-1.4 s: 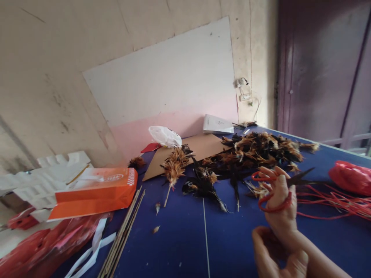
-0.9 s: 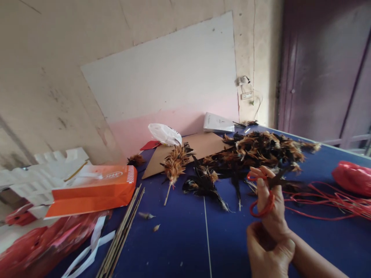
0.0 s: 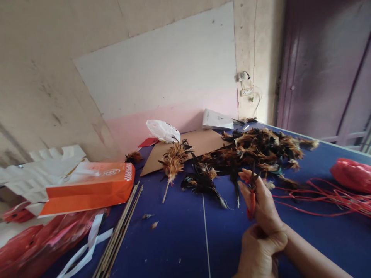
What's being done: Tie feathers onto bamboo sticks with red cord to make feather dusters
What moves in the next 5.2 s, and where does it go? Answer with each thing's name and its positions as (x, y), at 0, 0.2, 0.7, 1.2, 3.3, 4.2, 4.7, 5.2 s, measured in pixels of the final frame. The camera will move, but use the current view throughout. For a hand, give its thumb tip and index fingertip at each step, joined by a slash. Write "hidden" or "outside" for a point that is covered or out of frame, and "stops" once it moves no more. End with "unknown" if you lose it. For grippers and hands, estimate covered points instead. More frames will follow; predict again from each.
red-handled scissors: (252, 193) (254, 195) (252, 197) (252, 198) hidden (306, 191) stops
red plastic bag: (43, 246) (43, 246) (43, 246) (43, 246) (43, 246) outside outside outside
left hand: (287, 237)/(275, 225) (286, 238)/(276, 232) (291, 241)/(278, 223) (293, 242)/(280, 221) (86, 228)/(87, 226) unknown
right hand: (241, 184)/(244, 171) (241, 186)/(245, 173) (241, 187)/(244, 174) (242, 186)/(244, 174) (276, 185)/(277, 178) (256, 206)/(254, 205) stops

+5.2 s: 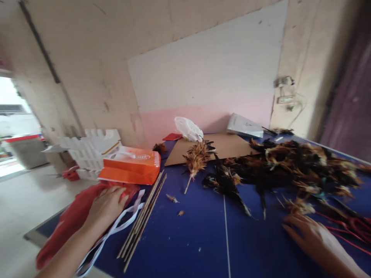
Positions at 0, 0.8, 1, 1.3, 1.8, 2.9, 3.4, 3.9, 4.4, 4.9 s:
red plastic bag: (78, 216) (115, 209) stops
bamboo stick: hidden hidden hidden (145, 212) (207, 215) (237, 199) (217, 217) (218, 228) (223, 226) (224, 232)
bunch of black feathers: (234, 194) (234, 194) (234, 194) (234, 194) (234, 194) (234, 194) (234, 194) (234, 194) (247, 173) (236, 176)
left hand: (127, 194)/(127, 191) (170, 189)/(172, 192) (151, 195)/(151, 196) (149, 195)/(150, 195) (212, 188)/(209, 187) (227, 180)/(228, 183) (208, 170)/(213, 166) (227, 199)/(229, 194) (231, 202)/(232, 200) (234, 206)/(235, 206)
right hand: (285, 223)/(282, 223) (299, 218)/(296, 217) (296, 217)/(292, 217) (297, 219)/(294, 219) (295, 218)/(290, 218) (278, 267)/(277, 273) outside (260, 211)/(259, 216) (248, 189)/(250, 196) (239, 192)/(244, 198)

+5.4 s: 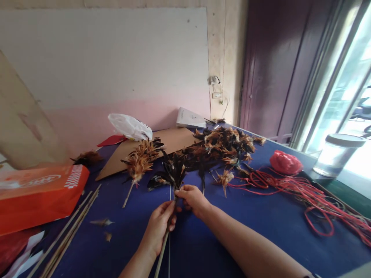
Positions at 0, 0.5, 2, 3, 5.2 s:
bamboo stick: (165, 239) (163, 245) (162, 247) (164, 249) (146, 247)
length of red cord: hidden hidden hidden (214, 196) (174, 218)
left hand: (177, 202)/(176, 204) (179, 203)/(177, 206) (179, 205)/(177, 208) (173, 206)/(175, 207) (161, 192)/(162, 195)
right hand: (175, 191)/(182, 194) (175, 195)/(178, 195) (260, 137)/(260, 136) (196, 244)/(196, 248) unknown

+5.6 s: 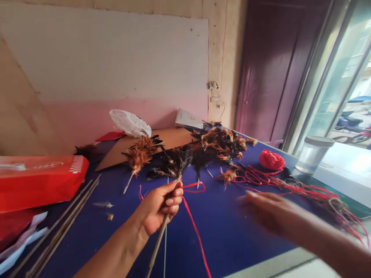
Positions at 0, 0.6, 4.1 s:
bamboo stick: (162, 230) (154, 235) (151, 228)
bunch of black feathers: (178, 162) (164, 167) (167, 158)
length of red cord: (187, 205) (229, 217) hidden
left hand: (178, 184)/(181, 186) (167, 192)/(168, 195) (166, 183)/(169, 187)

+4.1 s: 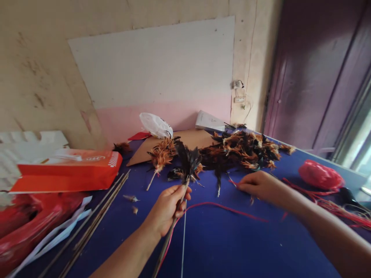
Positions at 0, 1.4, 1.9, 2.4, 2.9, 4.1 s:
bamboo stick: (170, 232) (166, 225) (161, 224) (172, 224) (174, 224) (178, 226)
bunch of black feathers: (188, 161) (174, 167) (164, 164) (179, 163) (183, 165) (192, 168)
length of red cord: hidden (200, 212) (212, 230) (230, 204) (228, 203) (231, 201)
black feather tuft: hidden (189, 165) (186, 163) (190, 160) (191, 162) (199, 167)
left hand: (187, 187)/(189, 192) (176, 184)/(178, 185) (168, 180)/(170, 180) (185, 187)/(186, 189) (186, 185)/(188, 196) (194, 191)/(193, 201)

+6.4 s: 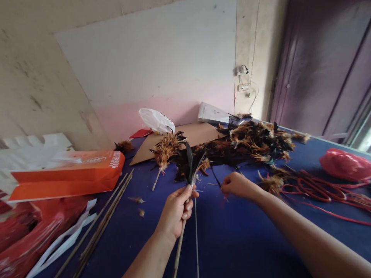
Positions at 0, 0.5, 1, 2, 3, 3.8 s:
bamboo stick: (182, 230) (189, 234) (189, 235) (187, 234) (192, 236) (195, 234)
bunch of black feathers: (189, 164) (198, 166) (198, 166) (194, 165) (197, 167) (199, 164)
length of red cord: (225, 199) (233, 203) (229, 208) (238, 203) (228, 216) (230, 216)
black feather tuft: (198, 162) (207, 165) (207, 165) (202, 163) (204, 166) (202, 161)
single black feather: (215, 176) (214, 167) (211, 168) (206, 162) stops
left hand: (193, 186)/(195, 188) (202, 190)/(202, 200) (201, 190)/(201, 206) (197, 189)/(200, 193) (204, 192)/(203, 200) (204, 195)/(209, 200)
right hand: (225, 189)/(225, 194) (208, 184)/(213, 187) (203, 186)/(207, 190) (209, 178)/(212, 190) (200, 185)/(207, 189) (204, 188)/(211, 190)

